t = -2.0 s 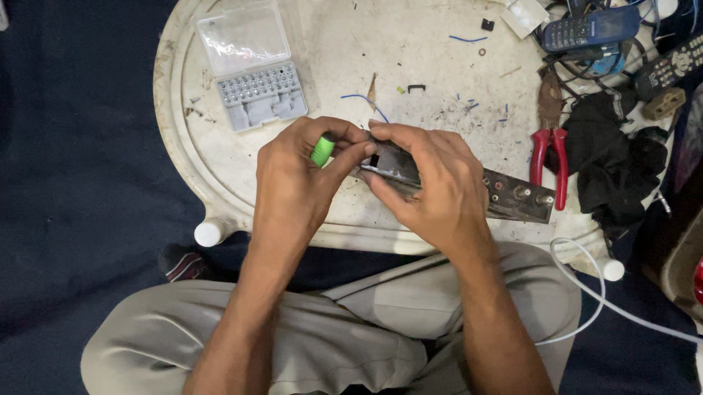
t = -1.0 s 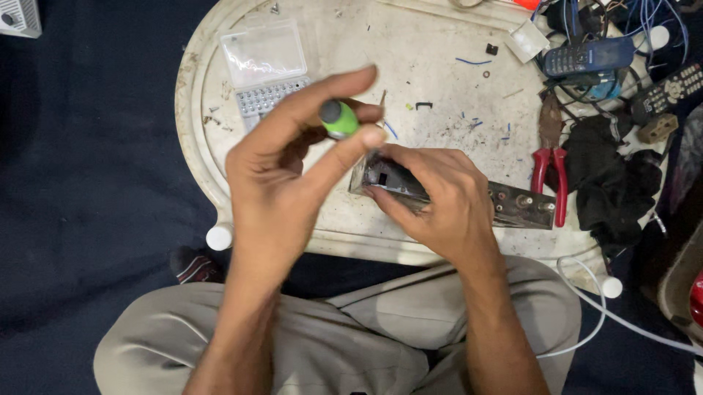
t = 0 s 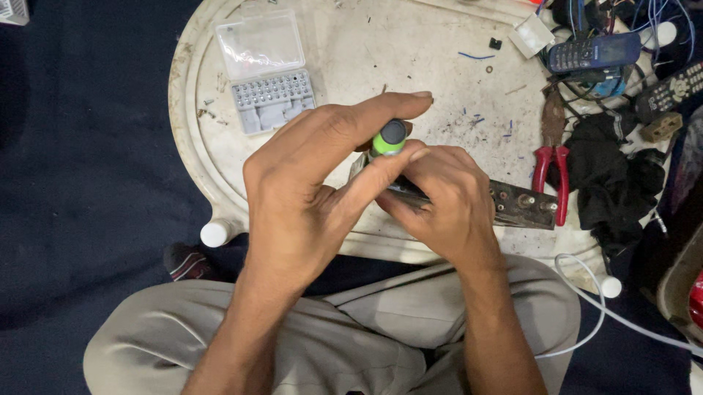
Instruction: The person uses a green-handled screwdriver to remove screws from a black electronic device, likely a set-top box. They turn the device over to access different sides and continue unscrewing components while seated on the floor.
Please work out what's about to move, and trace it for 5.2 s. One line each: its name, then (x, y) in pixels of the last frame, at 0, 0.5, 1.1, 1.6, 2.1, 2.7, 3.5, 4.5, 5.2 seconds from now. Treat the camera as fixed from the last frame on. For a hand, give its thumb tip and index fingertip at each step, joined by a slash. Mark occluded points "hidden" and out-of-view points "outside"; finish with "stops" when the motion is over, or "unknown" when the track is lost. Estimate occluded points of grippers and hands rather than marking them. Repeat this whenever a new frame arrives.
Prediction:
green-handled screwdriver: (388, 142) (396, 143) (383, 134) (410, 151) (401, 156) (389, 162) hidden hidden hidden
left hand: (415, 153)/(410, 100) (422, 155)/(422, 102) (398, 143)/(399, 97) (407, 165)/(425, 124) (418, 172)/(428, 121) (424, 162)/(403, 130) (422, 156)/(416, 108) (409, 144)/(411, 103) (410, 160)/(427, 113)
right hand: (380, 191)/(394, 168) (381, 193)/(396, 171) (379, 189)/(392, 155) (388, 182)/(402, 171) (381, 188)/(397, 173) (384, 189)/(399, 168) (385, 185)/(398, 164) (379, 185)/(399, 154) (383, 188)/(398, 164)

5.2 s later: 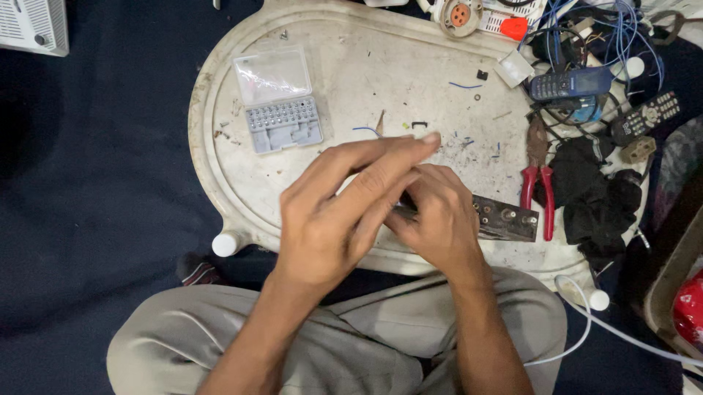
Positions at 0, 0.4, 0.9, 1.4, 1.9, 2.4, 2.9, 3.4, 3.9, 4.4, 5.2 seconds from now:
green-handled screwdriver: hidden hidden (392, 161) (397, 162) (386, 167) (281, 145) (343, 165) (347, 167) (362, 170) (357, 169) (385, 183)
black set-top box: (450, 208) (452, 208) (452, 209) (449, 211) (450, 212) (446, 206) (458, 194) (483, 186) (477, 179) (473, 185) (464, 176)
left hand: (401, 177)/(413, 138) (398, 172)/(410, 130) (399, 169)/(400, 119) (397, 183)/(409, 129) (388, 181)/(401, 126) (296, 130)/(300, 126) (367, 179)/(370, 159) (403, 200)/(400, 142) (418, 203)/(418, 144) (410, 195)/(413, 134) (425, 199)/(434, 131)
right hand: (382, 205)/(395, 183) (379, 205)/(395, 181) (379, 204)/(396, 181) (387, 204)/(396, 183) (373, 210)/(389, 178) (398, 207)/(417, 161) (436, 203)/(464, 157) (537, 211)/(552, 158) (453, 194)/(539, 126) (452, 203)/(497, 156) (450, 197)/(506, 155)

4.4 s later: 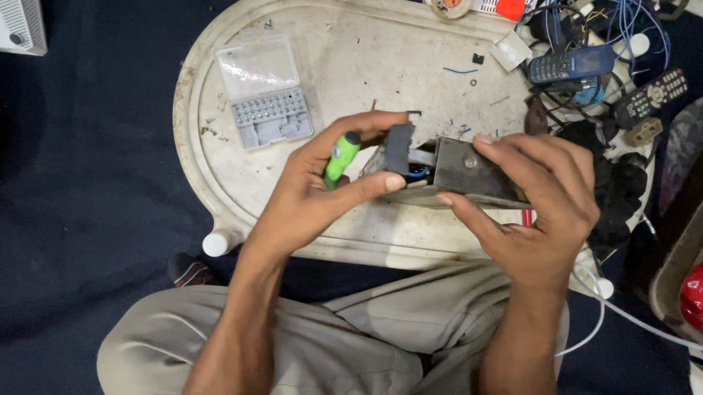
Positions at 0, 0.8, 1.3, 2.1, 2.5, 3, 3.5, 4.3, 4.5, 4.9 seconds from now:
green-handled screwdriver: (341, 161) (366, 174) (362, 174) (359, 145) (367, 151) (361, 144) (331, 126) (290, 123) (292, 129) (317, 142)
black set-top box: (461, 173) (451, 165) (442, 162) (455, 155) (460, 154) (456, 149) (450, 150) (450, 142) (444, 137) (441, 140)
left hand: (396, 186)/(397, 123) (409, 189)/(415, 117) (405, 183)/(419, 125) (392, 172)/(391, 119) (393, 159)/(404, 109) (384, 151)/(396, 101) (371, 129)/(362, 84) (336, 117)/(336, 93) (344, 136)/(334, 89) (360, 156)/(355, 102)
right hand: (441, 193)/(485, 142) (440, 186)/(495, 141) (442, 186)/(488, 137) (489, 156)/(543, 110) (501, 157)/(566, 99) (509, 158)/(557, 116) (515, 148)/(560, 116) (542, 135)/(575, 105) (535, 134)/(567, 105) (534, 139)/(549, 125)

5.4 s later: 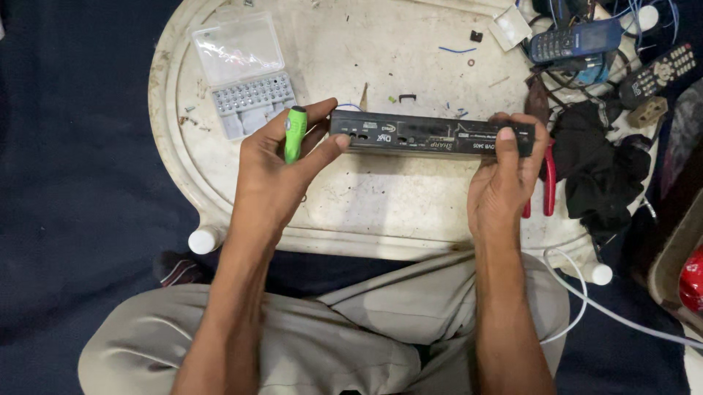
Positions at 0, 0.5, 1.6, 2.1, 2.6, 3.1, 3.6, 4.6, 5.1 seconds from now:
green-handled screwdriver: (294, 137) (311, 148) (327, 124) (429, 26) (390, 127) (383, 134) (363, 126) (397, 214) (404, 235)
black set-top box: (432, 135) (434, 129) (435, 130) (425, 128) (430, 132) (431, 143) (425, 141) (421, 177) (434, 191)
left hand: (344, 142)/(334, 106) (351, 156)/(333, 107) (340, 121)/(348, 70) (435, 36)/(427, 4) (398, 110)/(383, 106) (392, 112)/(379, 118) (401, 116)/(372, 106) (441, 216)/(446, 152) (437, 251)/(473, 168)
right hand: (507, 133)/(520, 119) (509, 120)/(524, 108) (412, 142)/(418, 100) (407, 150)/(426, 104) (414, 150)/(441, 99) (597, 49)/(607, 17) (462, 158)/(488, 120) (445, 186)/(445, 129) (464, 241)/(436, 153)

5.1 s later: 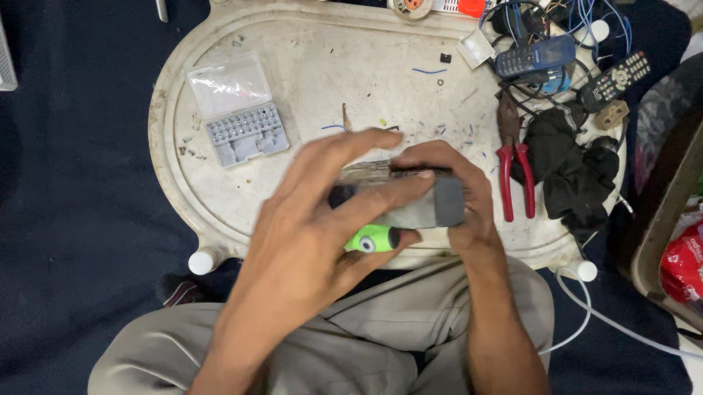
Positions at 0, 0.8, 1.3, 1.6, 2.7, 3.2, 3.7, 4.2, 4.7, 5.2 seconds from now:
green-handled screwdriver: (369, 239) (366, 246) (386, 252) (379, 243) (383, 253) (375, 253) (354, 208) (362, 204) (361, 196) (381, 217)
black set-top box: (401, 197) (406, 193) (417, 195) (412, 188) (405, 178) (412, 171) (413, 169) (407, 175) (407, 177) (397, 178)
left hand: (403, 252)/(421, 177) (397, 227)/(401, 167) (385, 250)/(413, 169) (396, 231)/(407, 161) (403, 221)/(387, 151) (417, 243)/(417, 188) (398, 189)/(385, 130) (410, 187)/(413, 137) (397, 177)/(409, 143) (420, 199)/(440, 153)
right hand: (433, 242)/(409, 162) (463, 202)/(425, 162) (463, 215)/(431, 159) (502, 191)/(436, 151) (481, 192)/(465, 112) (445, 182)/(465, 123) (461, 191)/(496, 105) (451, 202)/(481, 132) (451, 196)/(477, 141) (434, 201)/(466, 141)

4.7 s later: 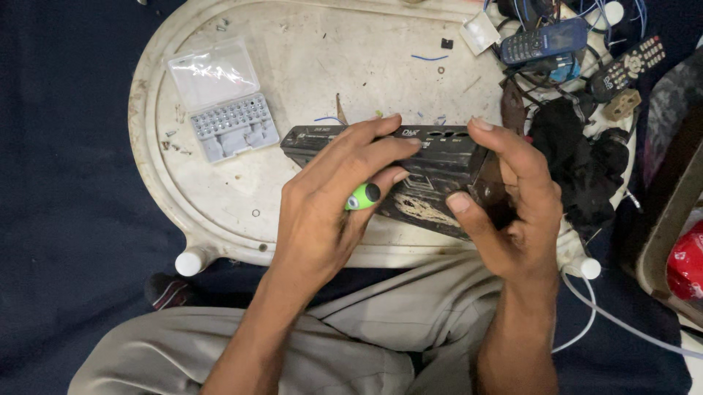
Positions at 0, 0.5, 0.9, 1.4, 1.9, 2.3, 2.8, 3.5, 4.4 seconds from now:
green-handled screwdriver: (359, 197) (381, 223) (382, 220) (380, 220) (378, 216) (396, 222) (286, 174) (254, 172) (274, 204)
black set-top box: (409, 176) (398, 177) (397, 177) (395, 179) (394, 177) (401, 180) (403, 169) (451, 152) (443, 168)
left hand: (398, 177)/(411, 141) (424, 202)/(447, 154) (384, 211)/(446, 149) (428, 202)/(447, 154) (405, 196)/(442, 142) (400, 210)/(462, 150) (308, 144)/(304, 102) (295, 140)/(297, 116) (350, 183)/(309, 107)
right hand: (454, 195)/(484, 137) (436, 200)/(471, 137) (440, 202)/(474, 153) (438, 204)/(469, 141) (453, 192)/(471, 138) (469, 194)/(475, 136) (499, 173)/(512, 131) (599, 149)/(605, 113) (592, 136)/(583, 96)

